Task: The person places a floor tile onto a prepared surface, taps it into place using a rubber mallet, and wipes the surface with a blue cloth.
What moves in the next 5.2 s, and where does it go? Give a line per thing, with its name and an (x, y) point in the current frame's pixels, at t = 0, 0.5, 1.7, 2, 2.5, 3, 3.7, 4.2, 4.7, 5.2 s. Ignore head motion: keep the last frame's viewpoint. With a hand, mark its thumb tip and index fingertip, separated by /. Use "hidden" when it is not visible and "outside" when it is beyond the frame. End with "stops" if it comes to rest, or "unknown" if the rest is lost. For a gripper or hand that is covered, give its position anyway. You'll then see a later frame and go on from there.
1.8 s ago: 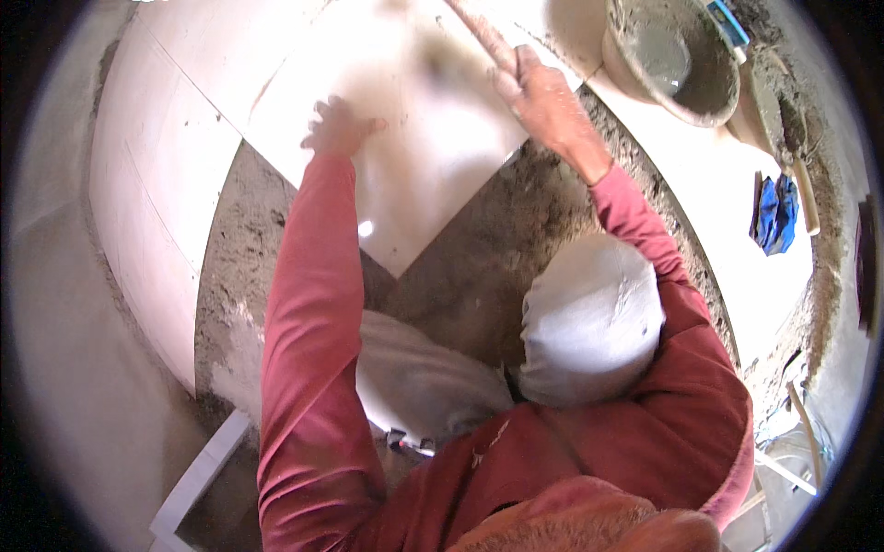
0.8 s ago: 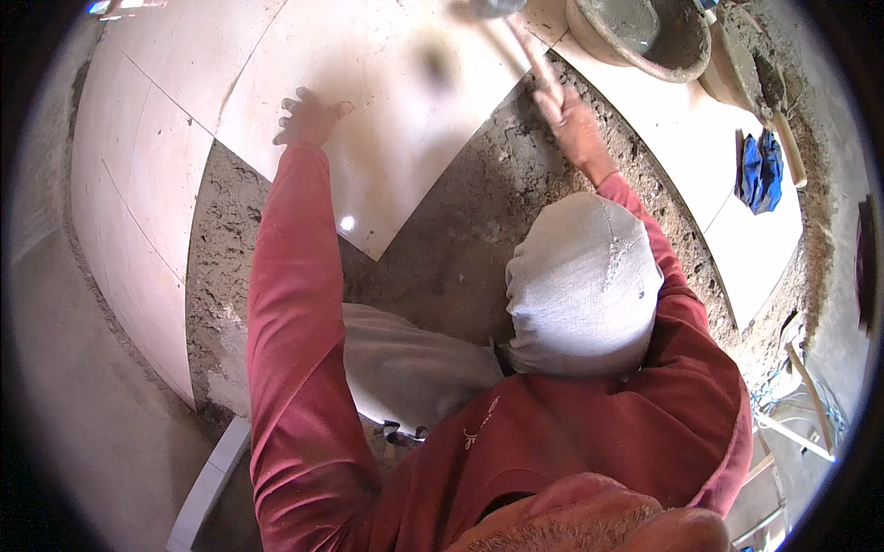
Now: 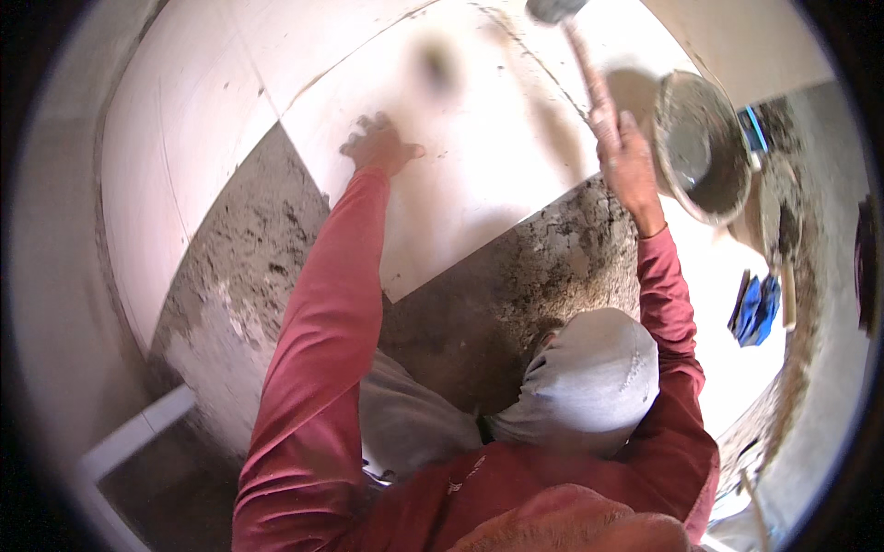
rubber mallet with wooden handle: (584, 62) (513, 6) (409, 52) (376, 76) (375, 46) (347, 104) (341, 72) (404, 80) (501, 33) (510, 76)
right hand: (596, 114)/(606, 132) (495, 4)/(511, 19) (404, 76)/(427, 72) (396, 98)/(413, 82) (379, 86)/(399, 81) (369, 100)/(379, 84) (357, 97)/(364, 78) (415, 85)/(435, 77) (505, 75)/(524, 80) (533, 137)/(550, 140)

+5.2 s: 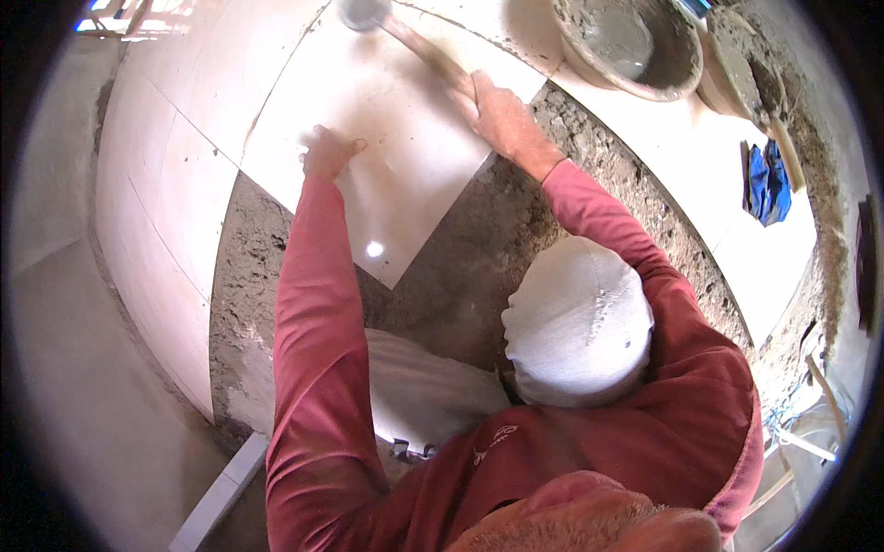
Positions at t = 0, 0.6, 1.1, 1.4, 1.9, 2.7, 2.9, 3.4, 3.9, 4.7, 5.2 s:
rubber mallet with wooden handle: (412, 41) (488, 67) (665, 210) (721, 197) (713, 175) stops
blue cloth: (767, 182) (767, 182) (767, 182) (767, 182) (759, 173) (422, 77) (276, 96) (229, 163) outside (404, 20) (506, 77)
left hand: (362, 143)/(313, 129) (429, 142)/(367, 115) (406, 148)/(351, 122) (406, 158)/(362, 139) (378, 161)/(350, 158) (334, 108)/(298, 113) (337, 113)/(303, 115) (342, 126)/(305, 125) (337, 119)/(298, 120) stops
right hand: (449, 88)/(473, 83) (513, 103)/(532, 103) (662, 256)/(667, 257) (743, 219)/(752, 209) (773, 167)/(779, 164) unknown

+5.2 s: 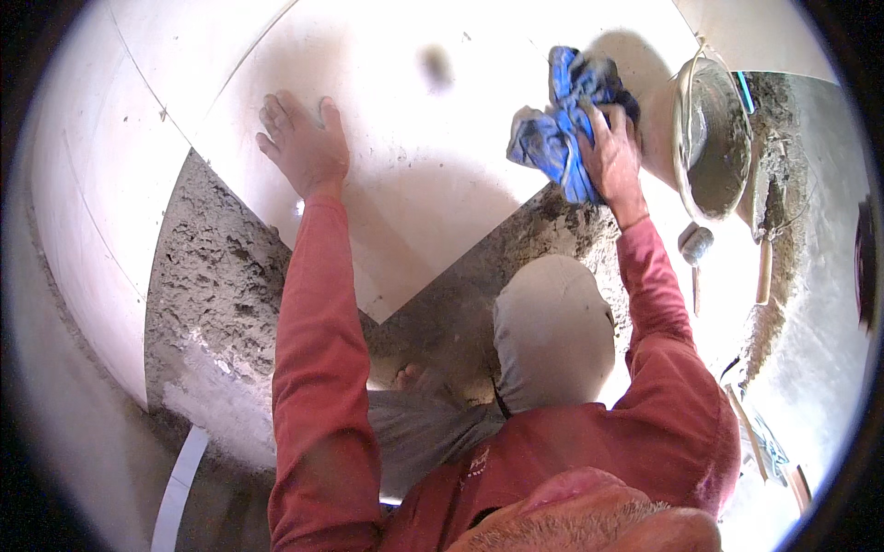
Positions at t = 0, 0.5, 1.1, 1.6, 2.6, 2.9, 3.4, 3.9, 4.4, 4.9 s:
blue cloth: (569, 127) (599, 172) outside (216, 96) (191, 182) (166, 129) (153, 162) (181, 156) outside (455, 1)
left hand: (327, 103)/(281, 94) (324, 102)/(278, 92) (331, 111)/(286, 101) (332, 123)/(291, 109) (338, 105)/(290, 96) (338, 103)/(289, 95) (347, 103)/(295, 92) (341, 113)/(294, 103) (335, 105)/(287, 96) (327, 107)/(283, 96)
right hand: (581, 134)/(587, 107) (631, 155)/(637, 139) outside (206, 115)/(196, 106) (180, 189)/(175, 175) (152, 75)/(150, 65) (172, 169)/(162, 162) (179, 157)/(164, 147) outside outside

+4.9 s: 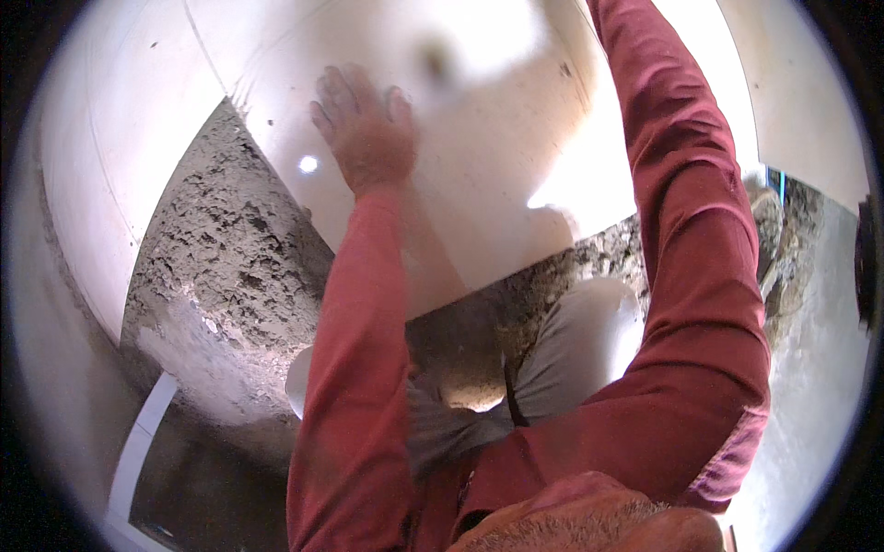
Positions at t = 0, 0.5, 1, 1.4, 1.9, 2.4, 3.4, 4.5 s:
blue cloth: (563, 25) (640, 163) (673, 204) (644, 251) (615, 292) (459, 106) (718, 150) (712, 336)
left hand: (397, 92)/(351, 67) (391, 86)/(346, 62) (381, 83)/(347, 58) (381, 86)/(349, 61) (384, 85)/(351, 58) (333, 54)/(339, 56) (380, 125)/(337, 58) (565, 145)/(581, 108)
right hand: outside (630, 172)/(649, 140) (683, 165)/(689, 94) outside (625, 278)/(629, 251) (460, 90)/(458, 57) (684, 93)/(699, 79) (688, 323)/(702, 316)

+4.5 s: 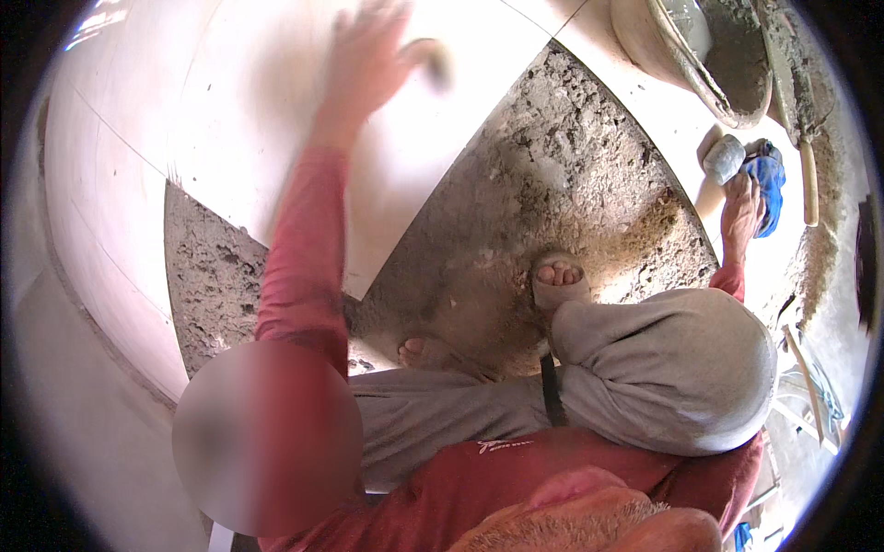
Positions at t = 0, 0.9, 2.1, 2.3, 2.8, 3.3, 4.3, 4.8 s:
rubber mallet with wooden handle: (729, 179) (728, 177) outside outside outside outside (395, 18) (306, 67)
left hand: (421, 44)/(408, 3) outside (369, 81)/(299, 36) (372, 83)/(300, 36) (363, 82)/(296, 36) (361, 83)/(293, 38) (357, 73)/(303, 37) (226, 123)/(179, 121)
right hand: (731, 181)/(744, 168) (728, 191)/(739, 179) outside outside (410, 11)/(436, 12) (387, 28)/(424, 16) (449, 72)/(462, 55) (449, 74)/(467, 70)

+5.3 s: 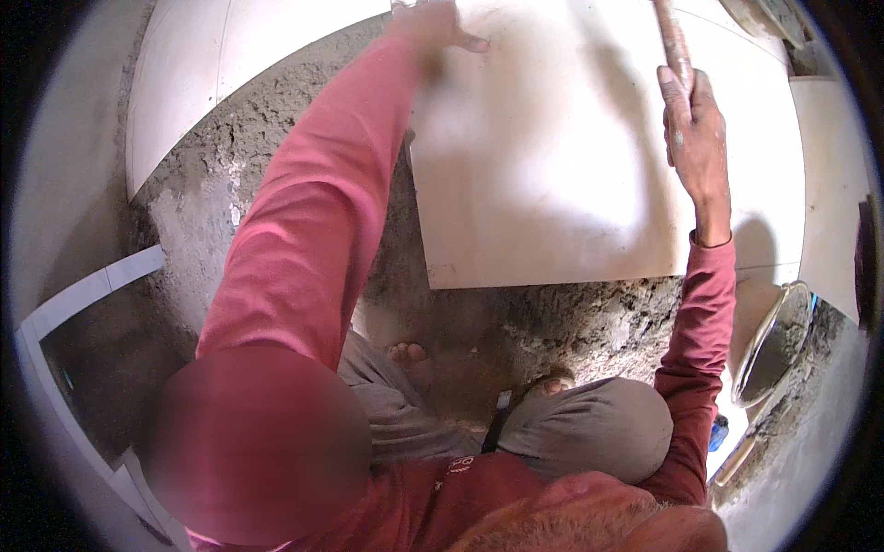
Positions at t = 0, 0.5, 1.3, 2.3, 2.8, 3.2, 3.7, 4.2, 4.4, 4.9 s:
rubber mallet with wooden handle: (670, 28) (681, 45) (753, 132) (699, 108) (676, 164) (713, 112) (702, 159) (839, 145) (708, 77) (720, 67)
left hand: (482, 53)/outside (480, 52)/outside (574, 146)/(548, 65) unknown
right hand: (660, 78)/(667, 90) (653, 86)/(666, 98) (715, 168)/(715, 171) (677, 187)/(683, 186) (664, 197)/(675, 194) (690, 181)/(698, 180) (705, 197)/(709, 202) (791, 162)/(781, 155) (721, 109)/(727, 119) (718, 95)/(719, 117)

